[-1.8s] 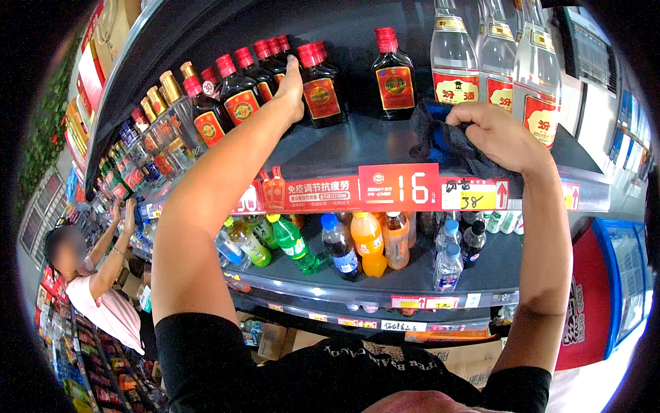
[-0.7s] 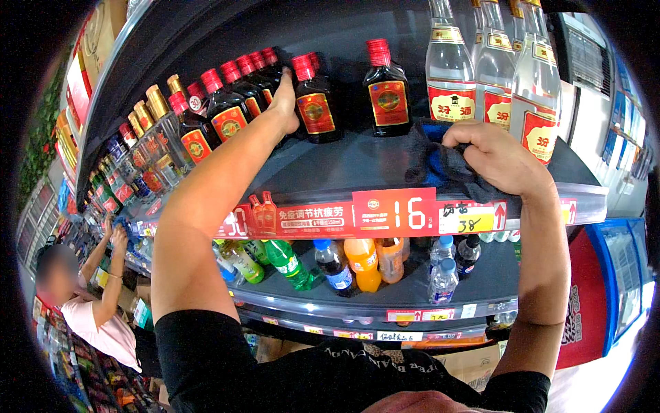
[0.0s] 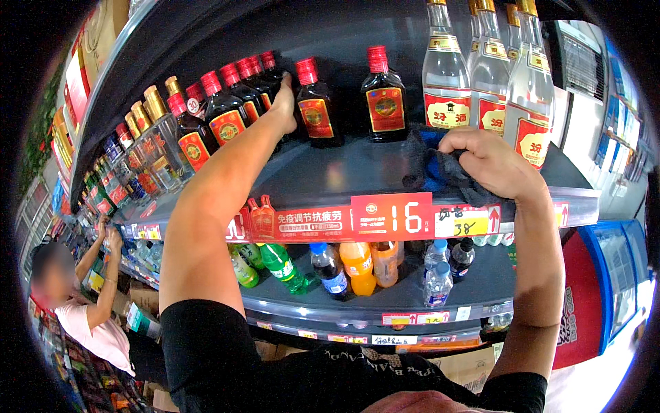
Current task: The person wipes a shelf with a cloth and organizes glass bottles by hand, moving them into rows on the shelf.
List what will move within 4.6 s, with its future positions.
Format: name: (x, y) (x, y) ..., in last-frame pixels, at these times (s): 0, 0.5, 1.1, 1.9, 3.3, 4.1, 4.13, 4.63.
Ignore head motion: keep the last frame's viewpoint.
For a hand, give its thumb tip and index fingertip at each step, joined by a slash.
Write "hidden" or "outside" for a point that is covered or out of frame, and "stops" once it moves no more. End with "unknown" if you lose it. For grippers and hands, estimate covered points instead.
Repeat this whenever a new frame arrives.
dark grey and blue cloth: (438, 165) (429, 167) (439, 167) (434, 169) (435, 166) (451, 153) (450, 155) (337, 126)
row of small red-capped dark bottles: (317, 105) (314, 108) (338, 105) (337, 105) (335, 93) (229, 119) stops
left hand: (284, 75)/(310, 82) (296, 82)/(328, 92) (320, 81)/(354, 86) (338, 79)/(309, 75) (378, 142)/(397, 123) (242, 190)/(252, 161) (231, 201)/(239, 174) (202, 212)/(199, 201)
right hand: (465, 160)/(445, 152) (462, 160)/(443, 154) (462, 160)/(443, 154) (460, 158)/(443, 150) (458, 154)/(442, 148) (455, 152)/(442, 140) (450, 153)/(440, 141) (311, 93)/(322, 89)

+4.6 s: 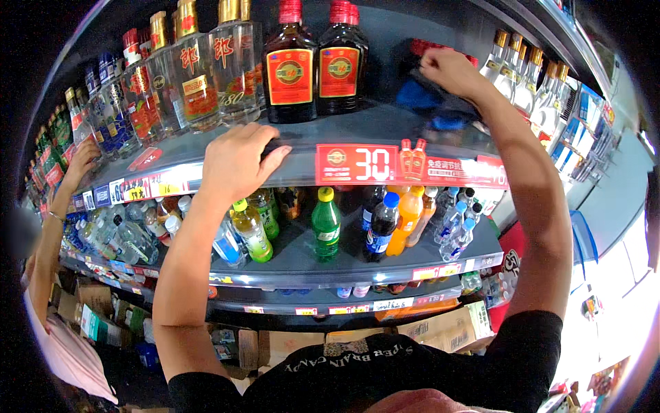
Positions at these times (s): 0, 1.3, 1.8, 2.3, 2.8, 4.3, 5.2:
dark grey and blue cloth: (433, 101) (402, 108) (400, 114) (406, 119) (394, 116) (485, 164) (419, 120)
right hand: (422, 68)/(426, 68) (393, 94)/(385, 94) (390, 101)/(377, 97) (404, 115)/(382, 110) (391, 130)/(384, 105) (449, 137)/(438, 114) (415, 109)/(389, 106)

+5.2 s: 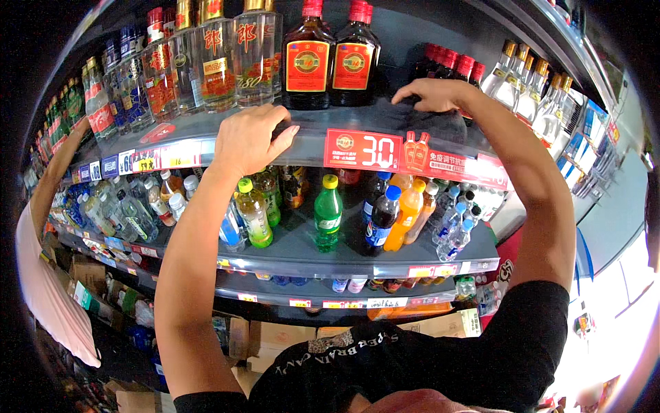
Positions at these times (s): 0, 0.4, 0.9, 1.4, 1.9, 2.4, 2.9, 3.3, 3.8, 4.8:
dark grey and blue cloth: (423, 119) (468, 137) (496, 144) (482, 143) stops
pair of large red-capped dark bottles: (354, 60) (354, 60) (354, 60) (354, 60) (332, 60) (326, 59) (346, 59) (395, 70) (406, 74) (426, 79)
right hand: (420, 108)/(395, 103) (465, 127)/(441, 127) (506, 141)/(492, 133) (496, 138)/(490, 124) stops

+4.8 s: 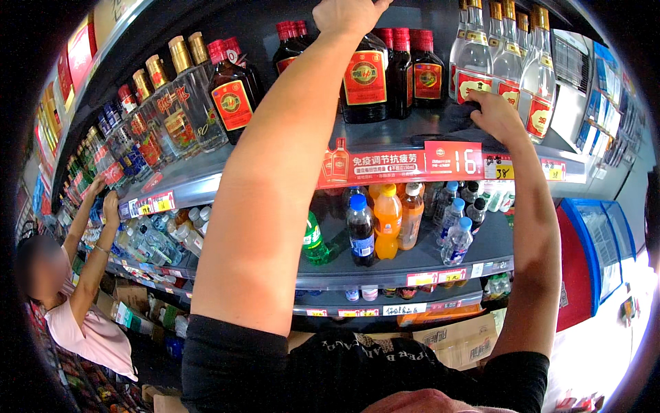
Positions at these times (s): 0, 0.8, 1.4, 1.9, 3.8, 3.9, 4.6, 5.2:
dark grey and blue cloth: (464, 124) (467, 124) (470, 128) (466, 129) (474, 130) (473, 129) (486, 100) (333, 87)
pair of large red-capped dark bottles: (364, 70) (355, 57) stops
large red-capped dark bottle: (289, 54) (297, 69) (306, 68) (335, 58) hidden hidden (338, 48) (338, 48)
large red-capped dark bottle: (304, 39) (304, 39) (304, 39) (304, 39) (333, 79) (330, 79) (336, 48) (336, 48)
left hand: outside (299, 43)/(286, 58) (325, 63)/(284, 72) (340, 70)/(330, 72) (338, 74)/(333, 76) (339, 75)/(338, 78) (220, 153)/(223, 138) (215, 169)/(206, 162)
right hand: (476, 112)/(469, 97) (482, 115)/(474, 100) (486, 118)/(478, 104) (485, 119)/(477, 104) (483, 119)/(474, 105) (481, 119)/(472, 105) (492, 90)/(481, 69) (315, 52)/(330, 45)

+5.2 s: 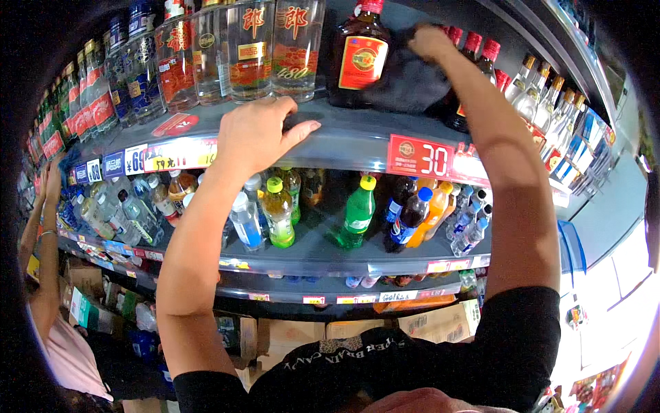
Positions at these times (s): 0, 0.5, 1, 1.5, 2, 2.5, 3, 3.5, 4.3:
dark grey and blue cloth: (410, 83) (424, 103) (418, 101) (418, 107) (415, 110) (418, 114) (425, 116) stops
left hand: (312, 127)/(288, 113) (320, 131)/(295, 115) (322, 132)/(297, 115) (321, 132)/(295, 116) (319, 129)/(290, 113) (318, 126)/(288, 112) (325, 123)/(295, 111) stops
right hand: (408, 45)/(419, 43) (408, 89)/(408, 88) (381, 69)/(377, 67) (394, 83)/(390, 81) (402, 84)/(395, 83) (394, 99)/(385, 88) (411, 114)/(396, 100) (423, 89)/(408, 82) (348, 46)/(402, 22)

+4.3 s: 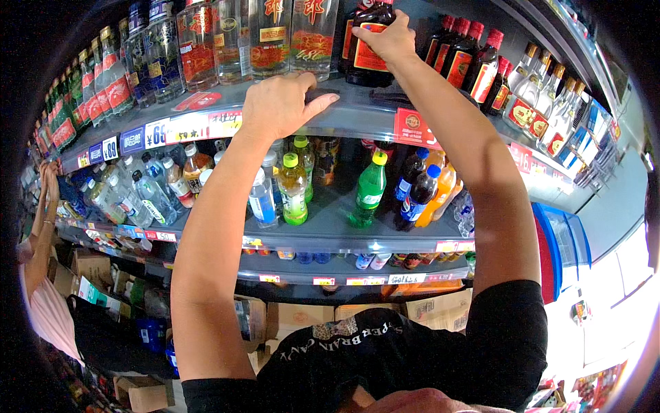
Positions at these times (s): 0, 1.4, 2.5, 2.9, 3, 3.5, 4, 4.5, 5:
dark grey and blue cloth: (397, 98) (397, 98) (397, 98) (397, 98) (397, 98) (421, 99) (365, 66) (365, 69) (359, 70)
large red-capped dark bottle: (372, 43) (409, 43) (395, 47) (395, 47) (395, 47) hidden hidden hidden hidden
large red-capped dark bottle with neck tag: (349, 39) (349, 39) (412, 46) (418, 48) (412, 47) (414, 32) stops
right hand: (353, 34)/(403, 12) (396, 32)/(408, 27) (404, 39)/(409, 28) (408, 38)/(416, 27) (413, 35)/(427, 22) (419, 97)/(409, 83) (360, 39)/(371, 34) (364, 67)/(362, 63) (337, 62)/(325, 57)

